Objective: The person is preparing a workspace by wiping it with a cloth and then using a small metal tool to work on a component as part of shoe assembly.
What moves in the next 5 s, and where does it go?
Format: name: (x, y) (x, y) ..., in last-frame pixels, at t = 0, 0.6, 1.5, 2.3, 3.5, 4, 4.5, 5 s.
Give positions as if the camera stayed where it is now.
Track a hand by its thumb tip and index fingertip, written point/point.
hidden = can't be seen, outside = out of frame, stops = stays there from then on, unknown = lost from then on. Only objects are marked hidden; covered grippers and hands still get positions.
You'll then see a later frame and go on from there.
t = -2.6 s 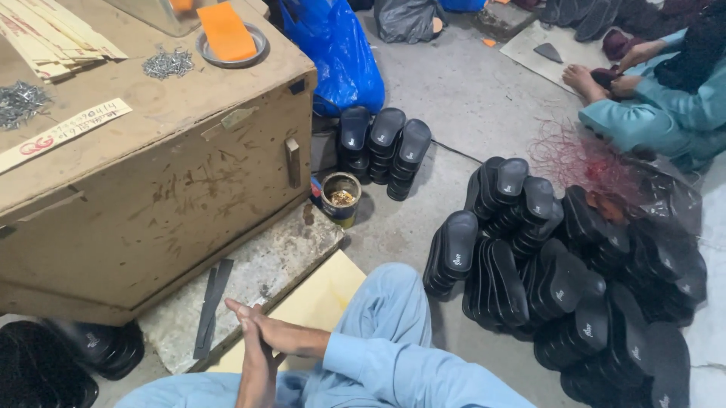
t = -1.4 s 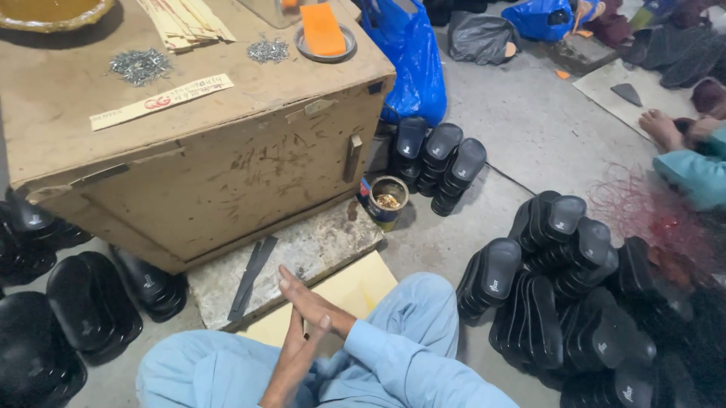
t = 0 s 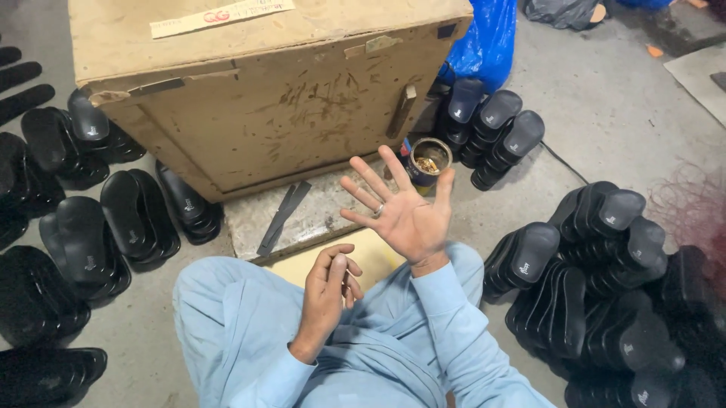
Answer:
flat dark blade-like strip: (282, 218) (282, 218) (282, 218) (282, 218) (282, 218) (289, 213) (332, 250) (333, 256)
thin metal needle tool: hidden hidden (435, 259) (430, 258) (336, 212) stops
left hand: (339, 256)/(353, 250) (340, 264)/(355, 271) (401, 310)/(408, 312) (379, 322)/(383, 329) (330, 306)/(338, 304) (274, 248)/(272, 235) (307, 273)/(314, 264) (292, 308)/(290, 299)
right hand: (454, 169)/(381, 147) (430, 175)/(366, 164) (577, 295)/(546, 329) (433, 257)/(438, 256) (346, 207)/(350, 200) (350, 216)/(351, 209) (458, 202)/(455, 198) (354, 221)/(358, 217)

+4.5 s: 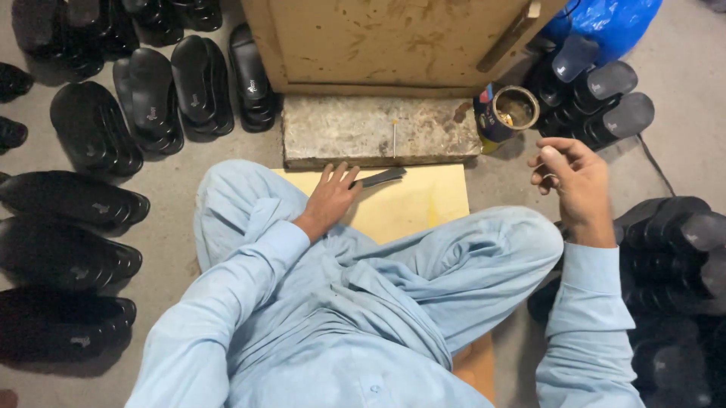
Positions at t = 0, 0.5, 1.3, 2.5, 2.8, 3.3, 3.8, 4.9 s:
thin metal needle tool: (395, 137) (395, 137) (373, 193) (400, 216) stops
left hand: (349, 189)/(358, 183) (325, 218)/(324, 210) (325, 219)/(327, 212) (379, 176)/(384, 186) (388, 186)/(384, 203) (371, 168)/(381, 173) (370, 158)/(374, 156) (358, 122)/(336, 113)
right hand: (541, 151)/(539, 147) (413, 149)/(418, 148) (390, 200)/(391, 194) (347, 215)/(354, 226) (345, 208)/(350, 215) (356, 199)/(364, 212) (366, 180)/(362, 188) (371, 172)/(353, 143)

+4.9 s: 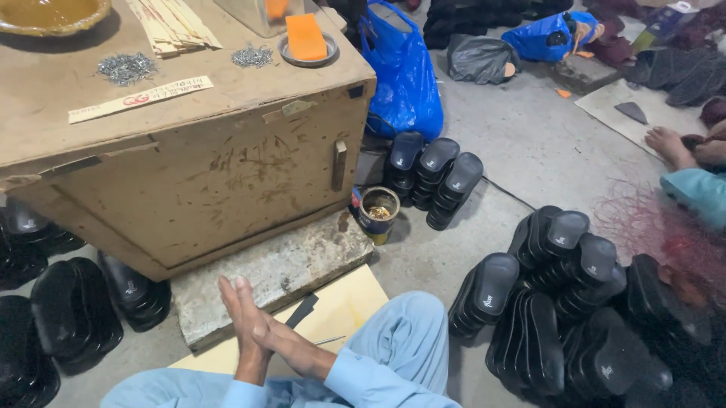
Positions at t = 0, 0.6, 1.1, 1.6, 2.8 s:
left hand: (235, 282)/(219, 278) (198, 295)/(223, 273) (233, 310)/(253, 290) (279, 344)/(283, 347) (262, 390)/(281, 395)
right hand: (254, 330)/(238, 303) (232, 360)/(222, 311) (248, 294)/(227, 284) (231, 318)/(238, 352) (283, 292)/(281, 292)

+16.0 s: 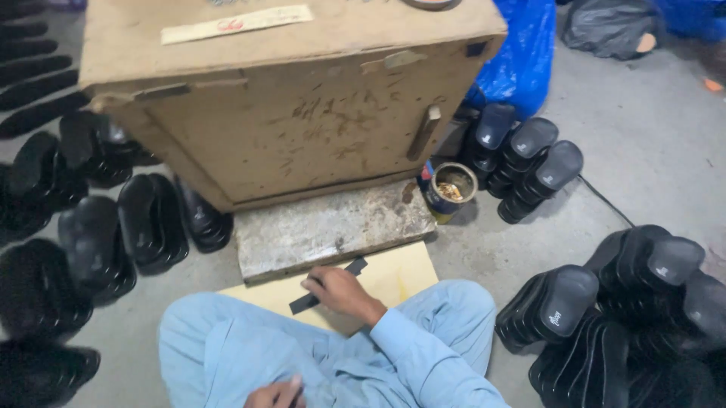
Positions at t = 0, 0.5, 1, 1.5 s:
left hand: (300, 388)/(303, 388) (309, 269)/(306, 255) (260, 296)/(245, 277) (244, 278)/(263, 263)
right hand: (304, 281)/(315, 287) (291, 292)/(284, 273) (255, 284)/(266, 283) (253, 302)/(248, 276)

